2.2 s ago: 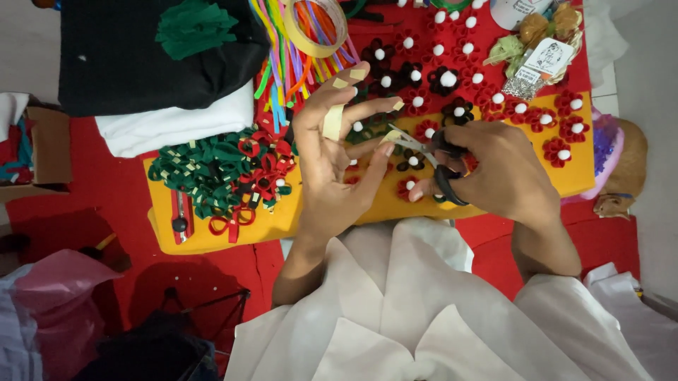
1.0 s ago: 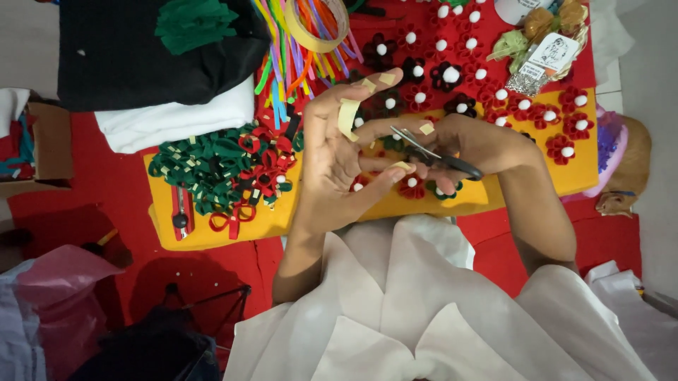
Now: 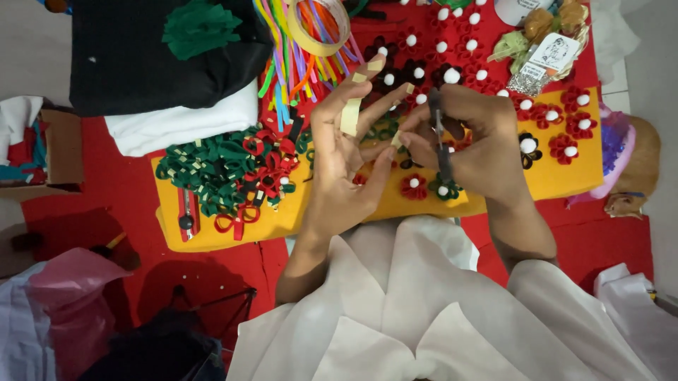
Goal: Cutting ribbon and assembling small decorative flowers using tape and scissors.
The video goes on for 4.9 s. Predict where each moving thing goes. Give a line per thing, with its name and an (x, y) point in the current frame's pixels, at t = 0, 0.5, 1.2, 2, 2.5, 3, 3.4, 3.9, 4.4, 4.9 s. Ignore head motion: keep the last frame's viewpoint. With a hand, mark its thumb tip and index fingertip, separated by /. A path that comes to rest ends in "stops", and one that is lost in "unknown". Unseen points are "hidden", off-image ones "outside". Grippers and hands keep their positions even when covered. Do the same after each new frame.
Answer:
black-handled scissors: (440, 135) (440, 140) (443, 136) (434, 154) (430, 160) (430, 178) (426, 178) (436, 185) (432, 159) (435, 154)
long strip of cream masking tape: (350, 116) (348, 118) (316, 122) (317, 125) (341, 133) (353, 134) (361, 132) (331, 118) (327, 125) (331, 125)
short strip of cream masking tape: (397, 139) (397, 141) (391, 135) (395, 132) (417, 161) (418, 186) (410, 203) (394, 151) (392, 143) (395, 158)
left hand: (391, 146)/(372, 93) (396, 145)/(367, 92) (385, 138)/(333, 103) (390, 141)/(335, 107) (415, 166)/(362, 116) (427, 190)/(377, 119) (418, 205)/(380, 112) (393, 158)/(347, 103) (387, 152)/(345, 106) (391, 163)/(348, 108)
right hand: (398, 131)/(405, 130) (400, 132)/(408, 133) (403, 165)/(419, 128) (444, 157)/(462, 166) (429, 160)/(461, 174) (426, 204)/(435, 194) (462, 197)/(435, 210) (423, 225)/(422, 191) (423, 169)/(457, 167) (422, 154)/(469, 168)

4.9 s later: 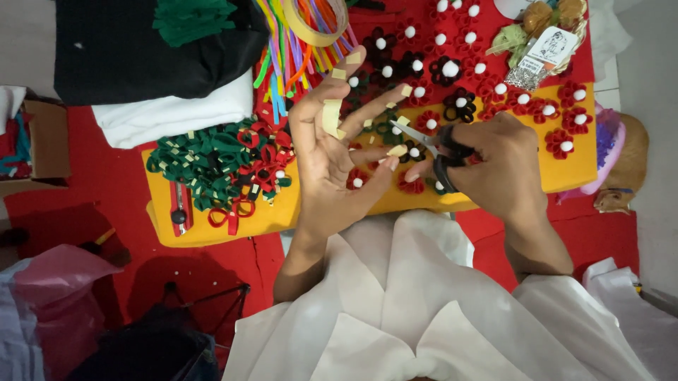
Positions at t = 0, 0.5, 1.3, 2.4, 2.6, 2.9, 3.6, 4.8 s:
black-handled scissors: (434, 148) (427, 161) (432, 157) (453, 149) (458, 150) (449, 147) (421, 150) (426, 163)
long strip of cream masking tape: (332, 116) (344, 123) (325, 112) (339, 123) (323, 119) (327, 121) (299, 118) (332, 129)
short strip of cream masking tape: (397, 151) (402, 193) (387, 138) (399, 144) (399, 145) (396, 143) (375, 128) (396, 145)
left hand: (392, 156)/(350, 99) (406, 193)/(365, 107) (380, 142)/(344, 93) (392, 144)/(361, 99) (388, 146)/(340, 95) (394, 152)/(342, 96) (367, 130)/(315, 104) (396, 151)/(358, 112)
right hand: (421, 148)/(469, 163) (418, 194)/(428, 187) (406, 197)/(458, 162) (403, 136)/(408, 139) (405, 138)/(413, 140) (398, 136)/(405, 138) (386, 180)/(446, 164) (395, 191)/(421, 184)

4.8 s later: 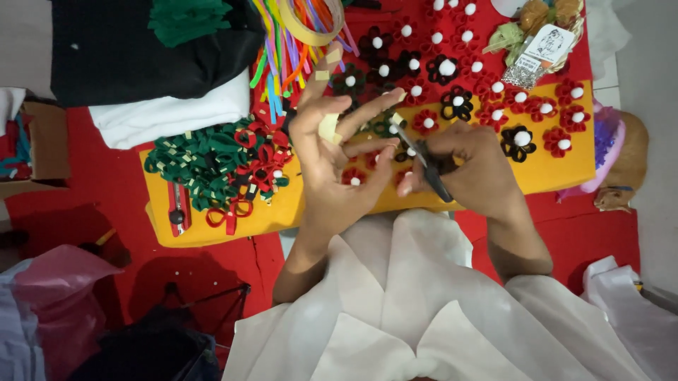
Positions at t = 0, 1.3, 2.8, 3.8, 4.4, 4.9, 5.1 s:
black-handled scissors: (424, 161) (478, 155) (430, 87) (410, 108) (535, 55) (462, 136) (451, 144)
long strip of cream masking tape: (328, 127) (333, 116) (351, 131) (370, 107) (450, 59) (397, 126) (387, 127)
left hand: (393, 149)/(353, 110) (396, 144)/(340, 112) (409, 165)/(360, 142) (417, 183)/(376, 97) (355, 140)/(321, 82) (392, 127)/(390, 125) (395, 124)/(384, 114)
right hand: (392, 189)/(418, 183) (422, 149)/(431, 137) (391, 120)/(452, 101) (383, 95)/(385, 99) (444, 64)/(472, 76) (392, 139)/(409, 141) (389, 148)/(401, 130)

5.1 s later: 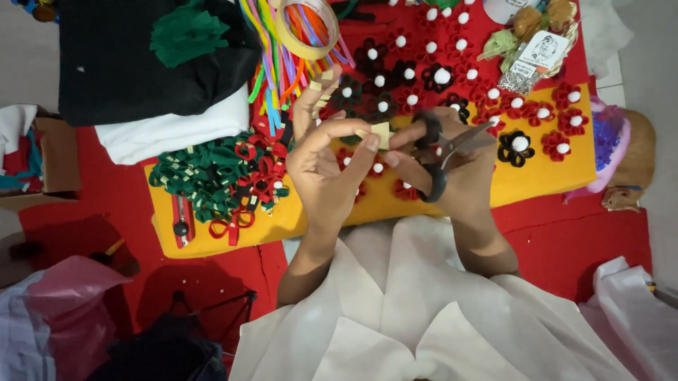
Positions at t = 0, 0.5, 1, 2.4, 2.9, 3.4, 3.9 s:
black-handled scissors: (445, 150) (441, 161) (451, 150) (431, 172) (477, 140) (471, 154) (457, 159)
long strip of cream masking tape: (380, 135) (383, 143) (381, 141) (410, 203) (411, 158) (394, 154) (394, 150)
left hand: (387, 132)/(376, 123) (385, 154)/(386, 155) (383, 153)/(387, 155) (408, 219)/(400, 215) (396, 162)/(399, 167) (390, 162)/(360, 101) (391, 153)/(352, 108)
right hand: (383, 155)/(395, 138) (443, 185)/(453, 160) (478, 150)/(478, 144) (454, 198)/(430, 214) (417, 146)/(420, 148) (411, 136)/(417, 140) (398, 139)/(395, 146)

